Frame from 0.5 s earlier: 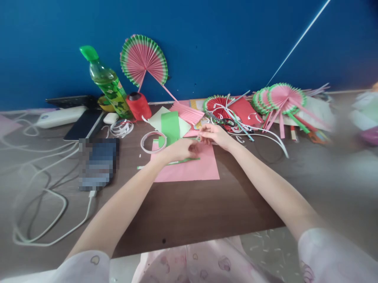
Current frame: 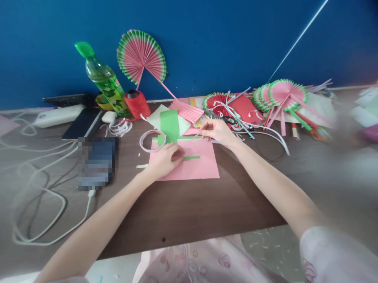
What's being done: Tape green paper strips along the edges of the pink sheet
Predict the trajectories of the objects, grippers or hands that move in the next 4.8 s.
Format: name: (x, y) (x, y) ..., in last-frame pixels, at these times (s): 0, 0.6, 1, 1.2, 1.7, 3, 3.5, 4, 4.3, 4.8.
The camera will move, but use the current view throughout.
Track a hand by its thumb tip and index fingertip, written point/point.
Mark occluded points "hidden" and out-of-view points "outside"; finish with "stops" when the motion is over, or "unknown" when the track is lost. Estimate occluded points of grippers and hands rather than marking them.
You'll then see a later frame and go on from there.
short white tape piece: hidden (196, 143) (193, 146) (191, 148) (191, 149) (185, 159) stops
right hand: (195, 133)/(202, 132) (195, 144)/(200, 144) (193, 142)/(201, 141) (192, 144)/(200, 144) (192, 144)/(200, 145) (191, 156)/(192, 155) (191, 157)/(191, 156) (190, 158)/(190, 157) stops

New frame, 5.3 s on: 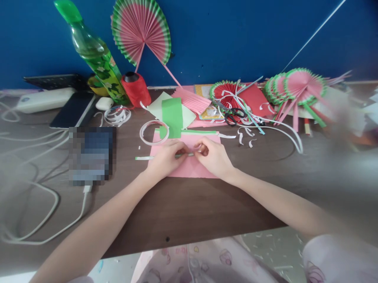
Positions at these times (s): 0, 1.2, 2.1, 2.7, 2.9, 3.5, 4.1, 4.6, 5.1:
right hand: (197, 152)/(195, 150) (198, 152)/(197, 152) (198, 152)/(196, 154) (199, 150)/(196, 151) (200, 150)/(196, 149) (201, 151)/(198, 151) (202, 150)/(198, 151) (206, 142)/(203, 144) (199, 151)/(204, 152)

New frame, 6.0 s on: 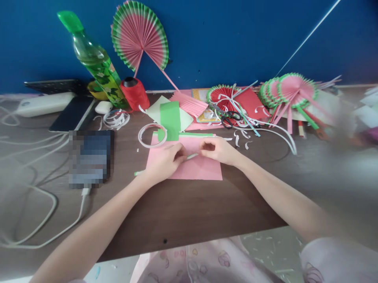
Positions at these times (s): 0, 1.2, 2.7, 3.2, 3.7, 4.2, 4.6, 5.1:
narrow green paper strip: (175, 161) (181, 161) (160, 151) stops
left hand: (184, 157)/(183, 159) (191, 159)/(188, 164) (184, 149)/(187, 149) (186, 151)/(187, 153) (189, 152)/(188, 155) stops
right hand: (197, 153)/(202, 154) (195, 155)/(199, 157) (194, 153)/(191, 155) (193, 153)/(192, 155) (194, 153)/(194, 156) stops

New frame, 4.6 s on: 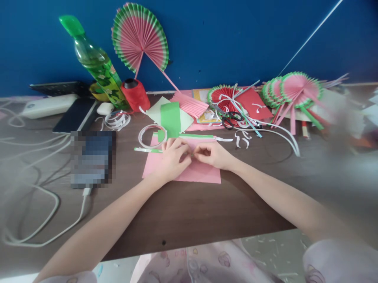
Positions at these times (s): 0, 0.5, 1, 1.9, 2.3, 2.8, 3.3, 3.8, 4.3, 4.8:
narrow green paper strip: (161, 152) (161, 152) (161, 152) (162, 152) (170, 149) (175, 150) (179, 146) (187, 142) (190, 128) (190, 141)
left hand: (187, 156)/(188, 158) (188, 154)/(189, 158) (190, 154)/(189, 158) (188, 154)/(190, 158) (178, 149)/(180, 153) (130, 119)/(138, 124) (172, 136)/(175, 136) (176, 148)/(175, 150) (174, 141)/(175, 145) (192, 145)/(196, 147)
right hand: (196, 157)/(196, 159) (196, 156)/(195, 159) (196, 156)/(196, 159) (197, 156)/(196, 158) (199, 152)/(198, 153) (205, 145)/(205, 146) (209, 141)/(208, 142) (217, 133)/(214, 136) (227, 122)/(227, 117) (199, 142)/(193, 143)

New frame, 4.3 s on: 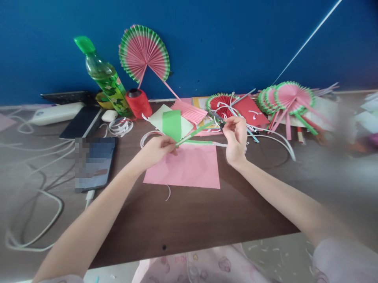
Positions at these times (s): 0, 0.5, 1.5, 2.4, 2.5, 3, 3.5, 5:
narrow green paper strip: (190, 134) (190, 146) (187, 144) (193, 133) (187, 134) (182, 139) (197, 142) (197, 139)
left hand: (175, 146)/(176, 150) (193, 150)/(196, 152) (191, 152)/(197, 153) (184, 144)/(188, 146) (183, 142)/(185, 144) (183, 136)/(184, 133) (193, 145)/(197, 139) (189, 149)/(189, 154)
right hand: (225, 129)/(225, 124) (199, 147)/(193, 148) (198, 151)/(193, 155) (226, 117)/(225, 119) (226, 117)/(224, 120) (214, 127)/(208, 129) (190, 153)/(193, 155) (194, 152)/(199, 158)

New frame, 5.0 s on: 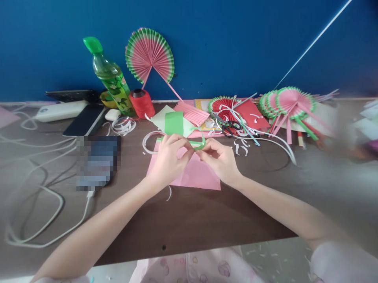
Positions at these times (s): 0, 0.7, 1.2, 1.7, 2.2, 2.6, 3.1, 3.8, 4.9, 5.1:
pink paper sheet: (186, 168) (186, 168) (186, 168) (186, 168) (186, 168) (186, 168) (192, 162) stops
narrow green paper strip: (200, 140) (199, 140) (199, 140) (200, 137) (211, 122) (190, 144) (200, 138) (200, 137) (197, 147) (197, 147)
white tape roll: (155, 142) (155, 142) (155, 142) (155, 142) (155, 142) (155, 142) (139, 135) stops
wide green paper piece: (174, 124) (174, 124) (174, 124) (174, 124) (174, 124) (174, 124) (160, 123) stops
left hand: (191, 150)/(191, 154) (191, 151)/(191, 155) (189, 152)/(191, 156) (180, 147)/(182, 150) (148, 130)/(148, 132) (176, 159)/(176, 153) (169, 156)/(168, 140) (139, 138)/(145, 136) (197, 152)/(194, 153) (197, 155)/(195, 154)
right hand: (196, 152)/(201, 158) (196, 152)/(201, 160) (196, 154)/(201, 160) (204, 142)/(208, 148) (217, 128)/(219, 132) (196, 154)/(195, 153) (207, 139)/(202, 139) (208, 140)/(203, 140) (201, 149)/(198, 145) (202, 152)/(200, 143)

